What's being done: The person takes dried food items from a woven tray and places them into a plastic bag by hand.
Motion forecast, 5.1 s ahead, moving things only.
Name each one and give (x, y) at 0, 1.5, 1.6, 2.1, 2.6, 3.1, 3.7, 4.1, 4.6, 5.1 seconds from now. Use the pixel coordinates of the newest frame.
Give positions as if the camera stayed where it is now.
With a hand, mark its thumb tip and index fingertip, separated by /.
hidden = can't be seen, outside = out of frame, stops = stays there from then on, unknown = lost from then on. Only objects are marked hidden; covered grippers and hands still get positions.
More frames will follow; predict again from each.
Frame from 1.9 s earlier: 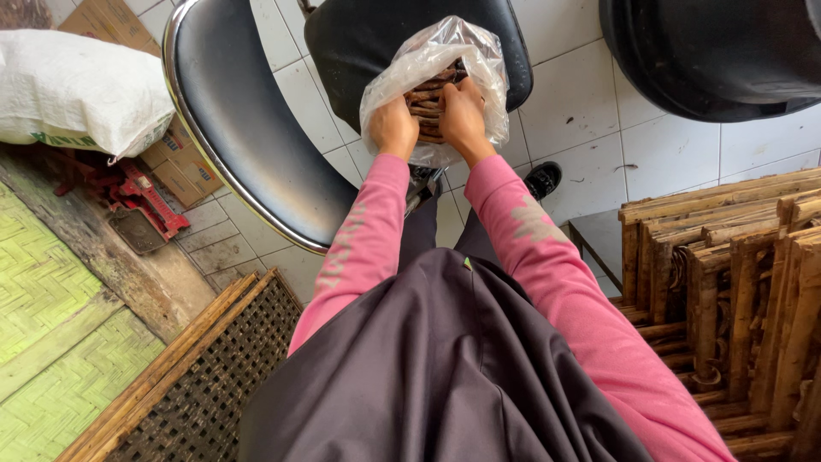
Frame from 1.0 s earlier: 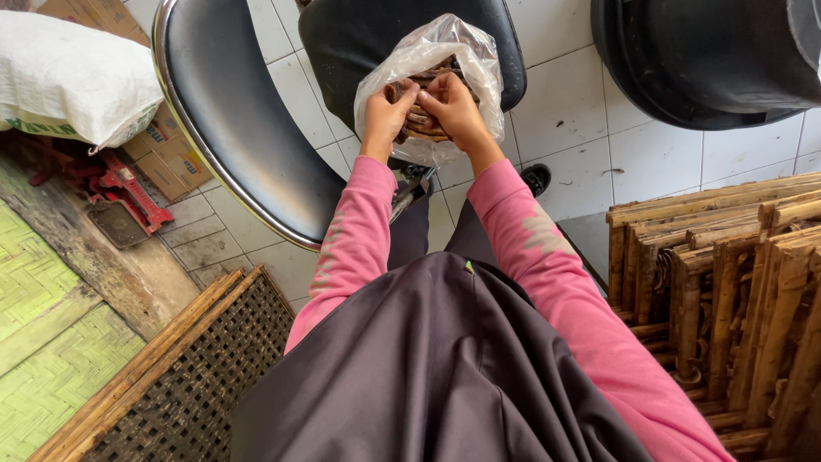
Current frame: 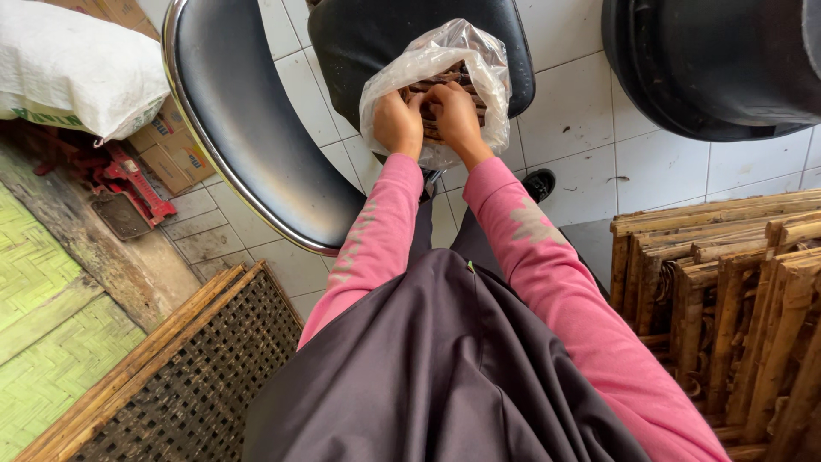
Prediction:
bunch of dried banana strips: (423, 95) (424, 93) (424, 94) (426, 94) (424, 97) (422, 95) (411, 117) (416, 101) (419, 103) (408, 100)
right hand: (436, 108)/(428, 100) (432, 88)/(437, 88) (437, 94)/(438, 85) (445, 94)/(441, 89) (434, 96)/(431, 94) (439, 97)/(445, 93) (416, 117)/(415, 101) (430, 90)/(428, 82) (429, 92)/(425, 79) (421, 103)/(420, 89)

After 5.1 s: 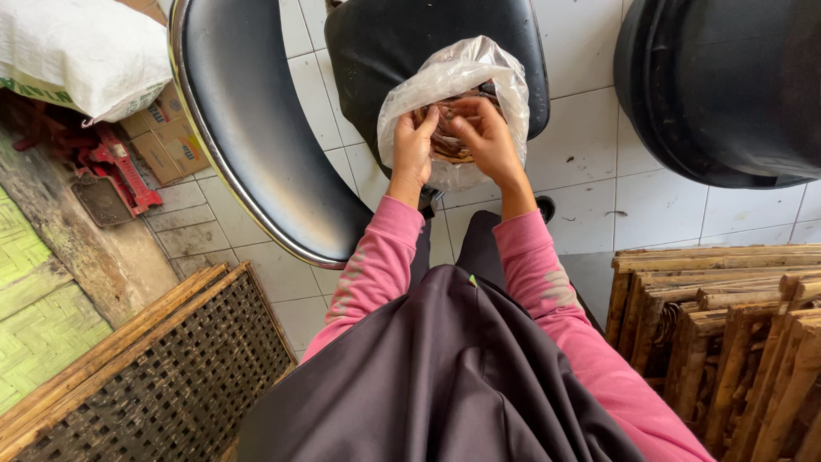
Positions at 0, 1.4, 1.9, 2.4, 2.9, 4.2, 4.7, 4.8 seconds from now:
left hand: (435, 109)/(434, 97) (425, 117)/(420, 112) (413, 109)/(407, 101) (409, 140)/(398, 95) outside outside outside outside
right hand: (455, 122)/(455, 109) (447, 115)/(442, 107) (441, 124)/(442, 114) (545, 311)/(564, 270) outside outside outside outside

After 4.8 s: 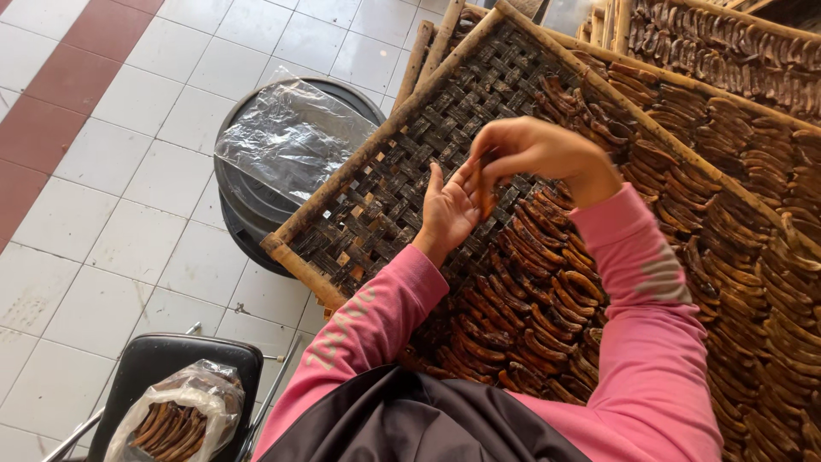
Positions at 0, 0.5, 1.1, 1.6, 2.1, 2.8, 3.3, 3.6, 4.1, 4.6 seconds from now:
handful of dried banana strips: (481, 186) (440, 208) (438, 202) (441, 197) (443, 199) (448, 200) stops
long dried banana strip: hidden hidden hidden hidden hidden hidden (562, 121) (587, 88) (481, 188) (457, 208)
left hand: (429, 164)/(480, 157) (413, 172)/(458, 162) (415, 167)/(457, 159) (415, 162)/(462, 154) (413, 164)/(459, 155) (415, 160)/(463, 152) (417, 164)/(459, 157) (418, 160)/(461, 153) (421, 156)/(471, 149) (420, 157)/(462, 147)
right hand: (488, 174)/(475, 165) (535, 92)/(521, 69) (531, 97)/(526, 80) (490, 154)/(480, 147) (509, 108)/(504, 86) (463, 156)/(461, 147) (553, 106)/(561, 87) (599, 47)/(606, 37) (495, 144)/(491, 136) (573, 80)/(574, 72)

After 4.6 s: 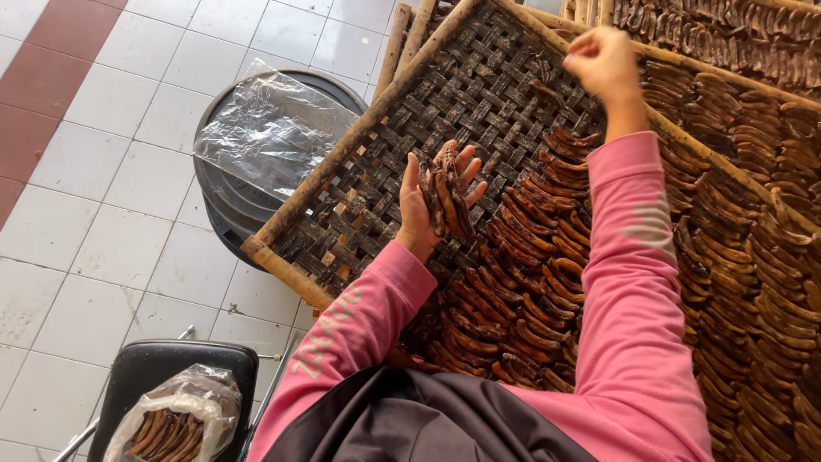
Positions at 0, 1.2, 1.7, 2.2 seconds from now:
handful of dried banana strips: (445, 198) (441, 203) (411, 215) (222, 357)
long dried banana strip: (453, 205) (449, 211) (421, 223) (232, 362)
dark dried banana strip: hidden (597, 102) (509, 86) (206, 355)
left hand: (410, 155)/(454, 141) (407, 162)/(445, 149) (355, 180)/(404, 153) (150, 361)/(175, 312)
right hand: (569, 59)/(570, 50) (587, 115)/(608, 93) (509, 115)/(516, 88) (206, 350)/(185, 337)

